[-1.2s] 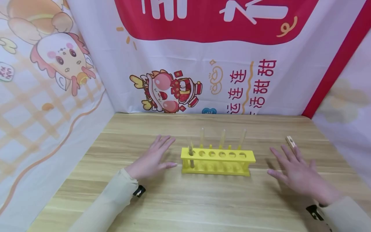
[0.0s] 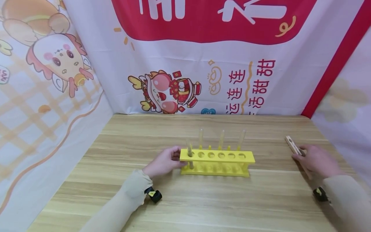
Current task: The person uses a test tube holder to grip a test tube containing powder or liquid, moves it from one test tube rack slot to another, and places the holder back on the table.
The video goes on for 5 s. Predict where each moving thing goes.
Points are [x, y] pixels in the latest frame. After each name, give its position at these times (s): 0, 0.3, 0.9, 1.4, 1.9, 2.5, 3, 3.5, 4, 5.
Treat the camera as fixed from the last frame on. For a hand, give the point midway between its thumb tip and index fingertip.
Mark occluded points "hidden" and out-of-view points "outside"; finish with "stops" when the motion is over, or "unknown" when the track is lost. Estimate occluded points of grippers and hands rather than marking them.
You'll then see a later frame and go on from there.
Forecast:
wooden test tube holder: [297, 151] [298, 150] [298, 135] [285, 129] [253, 140] [224, 156] [214, 156] [205, 140] [202, 140] [202, 149]
right hand: [290, 153] [297, 156] [298, 142] [285, 139] [255, 149] [229, 164] [219, 161] [209, 147] [206, 146] [205, 153]

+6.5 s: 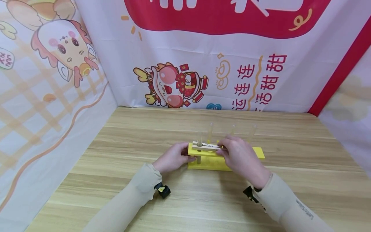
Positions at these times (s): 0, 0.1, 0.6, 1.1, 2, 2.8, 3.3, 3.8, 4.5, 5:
wooden test tube holder: [213, 147] [213, 146] [215, 139] [222, 128] [231, 122] [229, 130] [228, 133] [226, 136] [223, 141] [224, 144]
glass test tube with brownish powder: [199, 148] [199, 147] [201, 139] [206, 128] [215, 124] [213, 131] [212, 134] [211, 138] [210, 144] [210, 146]
right hand: [213, 150] [214, 149] [217, 142] [225, 132] [235, 126] [232, 134] [230, 137] [228, 140] [226, 144] [225, 146]

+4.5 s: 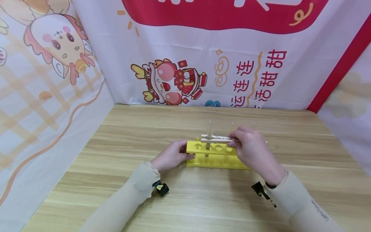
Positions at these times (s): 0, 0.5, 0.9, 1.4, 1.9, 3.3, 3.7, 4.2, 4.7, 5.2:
wooden test tube holder: [222, 139] [222, 142] [222, 144] [221, 145] [221, 145] [222, 144] [224, 137] [228, 130] [243, 119] [271, 115]
right hand: [224, 142] [224, 144] [224, 146] [223, 146] [224, 146] [225, 146] [227, 141] [230, 134] [246, 122] [273, 119]

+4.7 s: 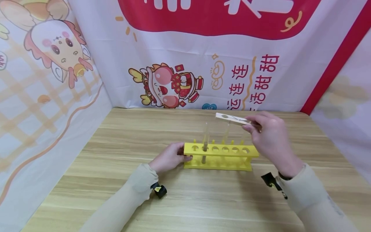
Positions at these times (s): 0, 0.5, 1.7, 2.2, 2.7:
wooden test tube holder: [238, 120] [265, 116] [322, 141] [321, 155] hidden
right hand: [241, 123] [266, 120] [321, 148] [325, 162] unknown

